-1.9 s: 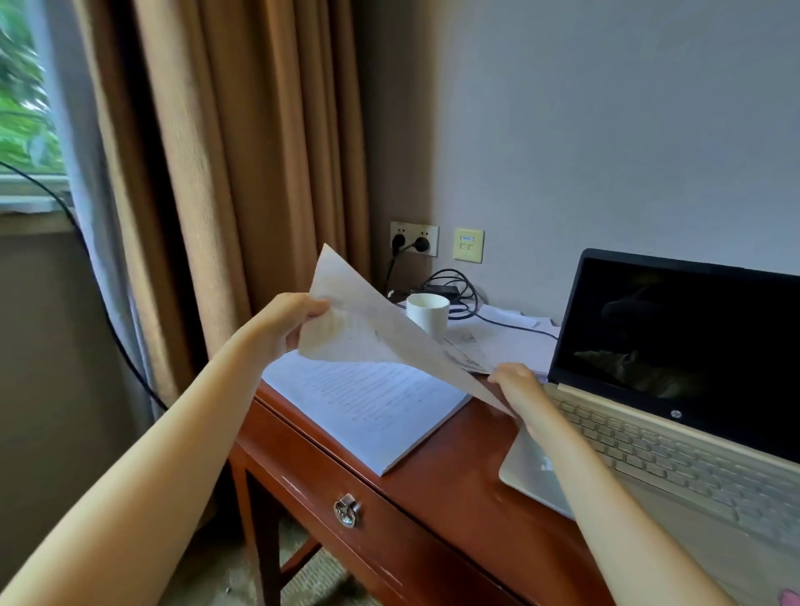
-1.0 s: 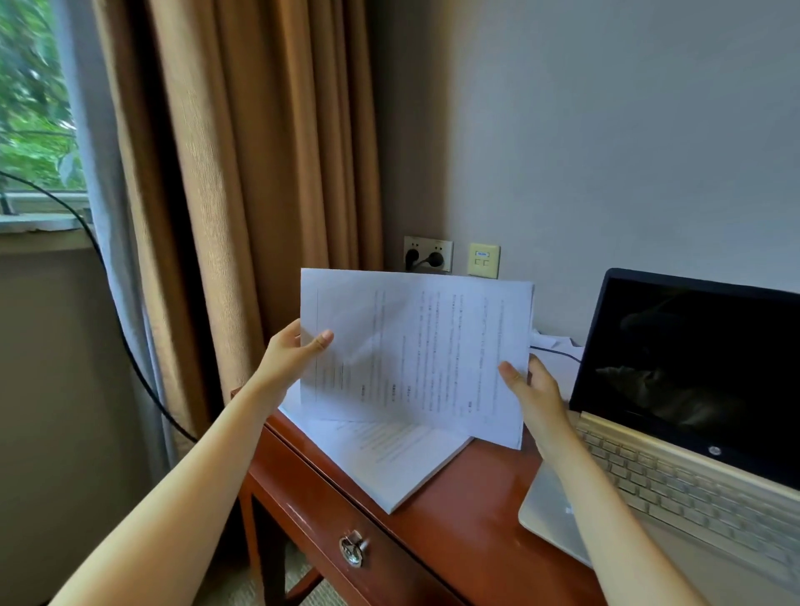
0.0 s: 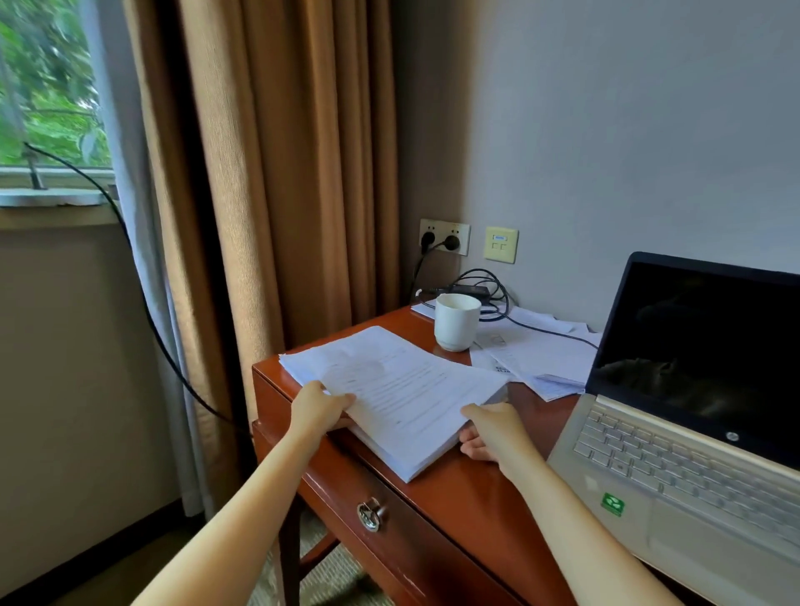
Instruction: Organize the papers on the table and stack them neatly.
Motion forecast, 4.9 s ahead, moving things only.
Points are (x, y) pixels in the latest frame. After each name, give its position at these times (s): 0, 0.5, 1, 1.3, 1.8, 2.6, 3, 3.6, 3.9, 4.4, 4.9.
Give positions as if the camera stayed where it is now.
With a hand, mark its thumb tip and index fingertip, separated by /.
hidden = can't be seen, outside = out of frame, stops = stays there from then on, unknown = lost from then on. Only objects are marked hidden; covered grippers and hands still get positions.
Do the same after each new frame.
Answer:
white sheets with blank back: (550, 356) (550, 356) (550, 356) (550, 356) (551, 337) (547, 335) (520, 291) (456, 260) (451, 306) (418, 368) (406, 372)
left hand: (352, 395)/(340, 389) (352, 394)/(313, 372) (447, 366)/(447, 357) (517, 360)/(513, 357) (523, 358)/(516, 368) (540, 328)/(539, 336) (532, 299)/(525, 311) (479, 259)/(465, 281) (424, 285)/(442, 302) (375, 365)/(378, 371) (374, 361)/(373, 366)
right hand: (465, 411)/(461, 420) (469, 421)/(466, 439) (544, 386)/(539, 358) (568, 381)/(557, 378) (545, 339)/(544, 353) (557, 347)/(550, 343) (573, 291)/(567, 296) (509, 294)/(504, 296) (456, 334)/(450, 334) (430, 389)/(434, 369) (501, 393)/(499, 386)

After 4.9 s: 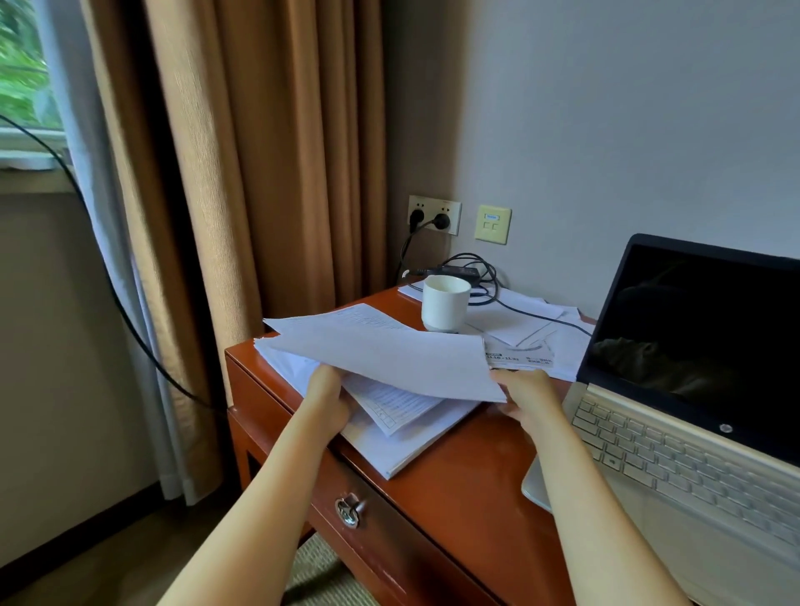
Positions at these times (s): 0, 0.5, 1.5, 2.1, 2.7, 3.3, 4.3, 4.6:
white sheets with blank back: (390, 360) (381, 353) (409, 367) (439, 321) (422, 307) (423, 319) (375, 361) (372, 375)
left hand: (355, 348)/(354, 353) (367, 375)/(363, 355) (371, 369)/(360, 349) (331, 336)/(323, 306) (327, 291)/(325, 272) (340, 291)/(324, 274) (303, 356)/(303, 350) (303, 373)/(290, 360)
right hand: (491, 381)/(488, 375) (455, 393)/(452, 388) (477, 393)/(474, 383) (530, 344)/(531, 334) (535, 317)/(534, 316) (527, 318)/(528, 302) (467, 382)/(459, 380) (465, 394)/(467, 396)

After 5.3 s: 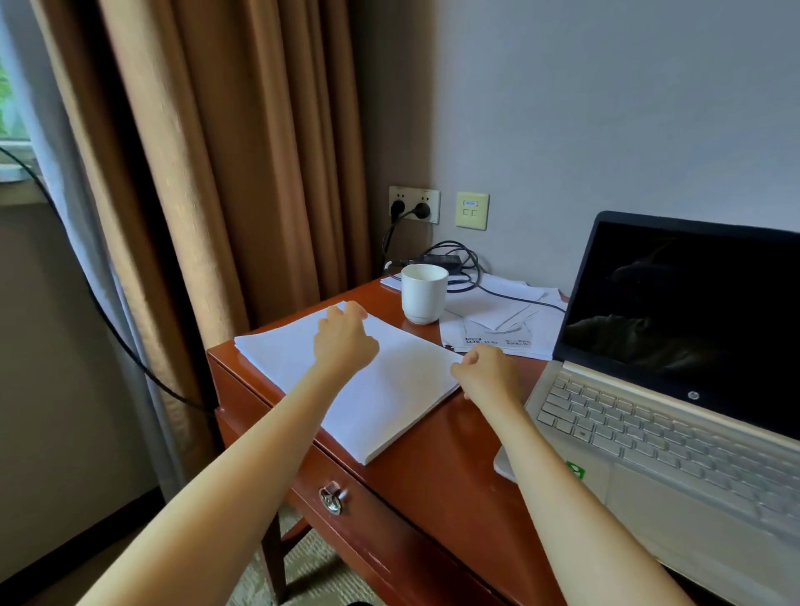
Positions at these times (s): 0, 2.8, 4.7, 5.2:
bundle of blank white sheets: (481, 300) (447, 273) (465, 138) (461, 160)
printed opening flyer: (490, 332) (490, 332) (454, 269) (453, 282)
black power adapter with cable: (441, 262) (441, 245) (434, 246) hidden
left hand: (363, 337)/(360, 311) (426, 257)/(426, 265) (451, 122)/(461, 112) unknown
right hand: (463, 368)/(463, 373) (454, 247)/(459, 248) (481, 225)/(484, 225) unknown

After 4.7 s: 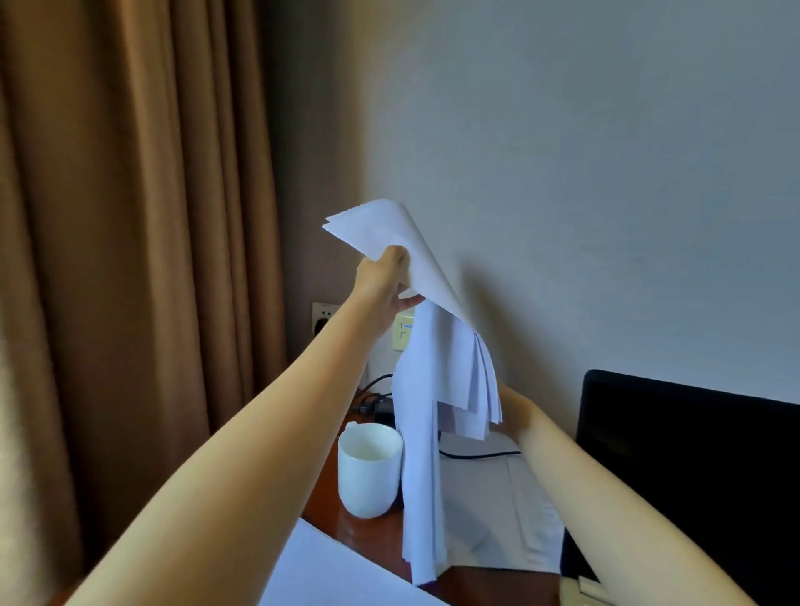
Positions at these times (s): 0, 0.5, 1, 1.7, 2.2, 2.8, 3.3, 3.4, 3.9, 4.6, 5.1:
bundle of blank white sheets: (425, 281) (436, 325) (457, 402) (537, 447) (435, 556) (405, 576) outside (381, 601) (384, 569) outside outside
printed opening flyer: (421, 456) (430, 498) (444, 562) (425, 413) stops

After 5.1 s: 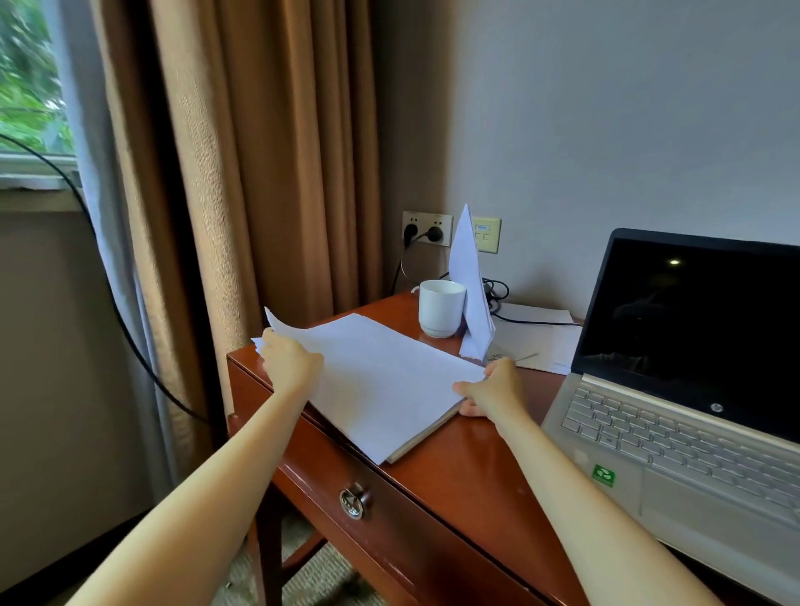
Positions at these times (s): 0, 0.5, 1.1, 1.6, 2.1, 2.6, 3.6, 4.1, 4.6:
bundle of blank white sheets: (375, 375) (342, 370) (342, 370) (342, 370) (342, 370) (342, 370) (342, 370) (342, 370) hidden
printed opening flyer: (470, 285) (470, 285) (486, 345) (464, 295) (451, 294) (441, 285) (382, 354) (370, 371) (371, 379)
left hand: (305, 361)/(268, 332) (376, 337)/(359, 313) (416, 368)/(430, 362) (391, 349)/(404, 332) (429, 371)/(430, 350) (351, 317)/(340, 302) (299, 326)/(299, 313) (331, 341)/(327, 331) (388, 346)/(385, 335)
right hand: (455, 386)/(479, 374) (468, 367)/(477, 317) (436, 397)/(400, 370) (474, 348)/(462, 383) (489, 343)/(482, 331) (529, 338)/(519, 341) (441, 376)/(431, 362) (442, 391)/(438, 391) (445, 385)/(445, 408)

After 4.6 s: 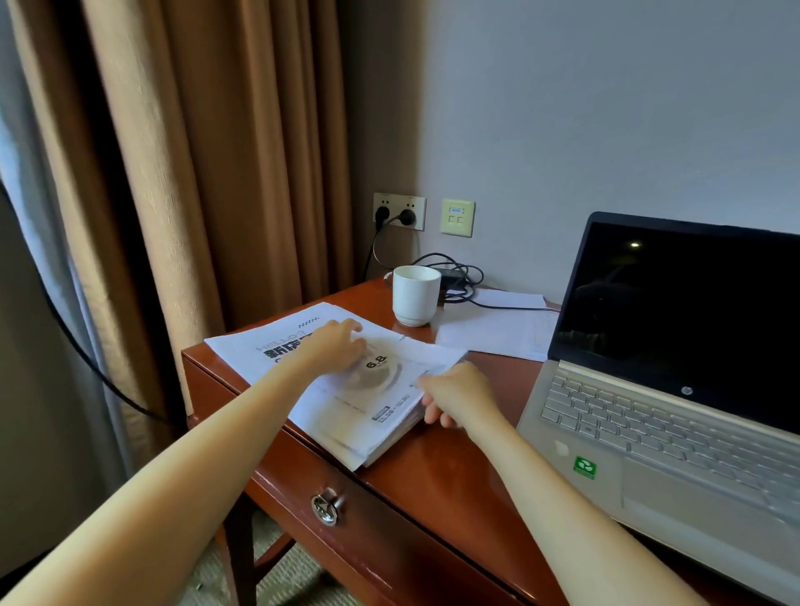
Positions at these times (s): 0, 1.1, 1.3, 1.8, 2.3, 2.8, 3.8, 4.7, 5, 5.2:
plain white sheets: (498, 326) (498, 326) (498, 326) (506, 314) (503, 299) (486, 267) (432, 275) (402, 293) (365, 307) (345, 342)
left hand: (361, 338)/(358, 325) (477, 318)/(449, 321) (474, 314)/(449, 314) (491, 319)/(484, 324) (478, 275)/(482, 277) (471, 211)/(469, 239) (384, 249)/(400, 236) (292, 286)/(268, 274) (281, 301)/(278, 312) (257, 332)/(255, 324)
right hand: (422, 379)/(423, 403) (499, 359)/(496, 354) (502, 355)/(501, 341) (499, 338)/(504, 337) (529, 311)/(525, 302) (527, 243)/(528, 255) (495, 283)/(502, 293) (490, 296)/(485, 288) (439, 332)/(438, 329) (414, 349)/(415, 348)

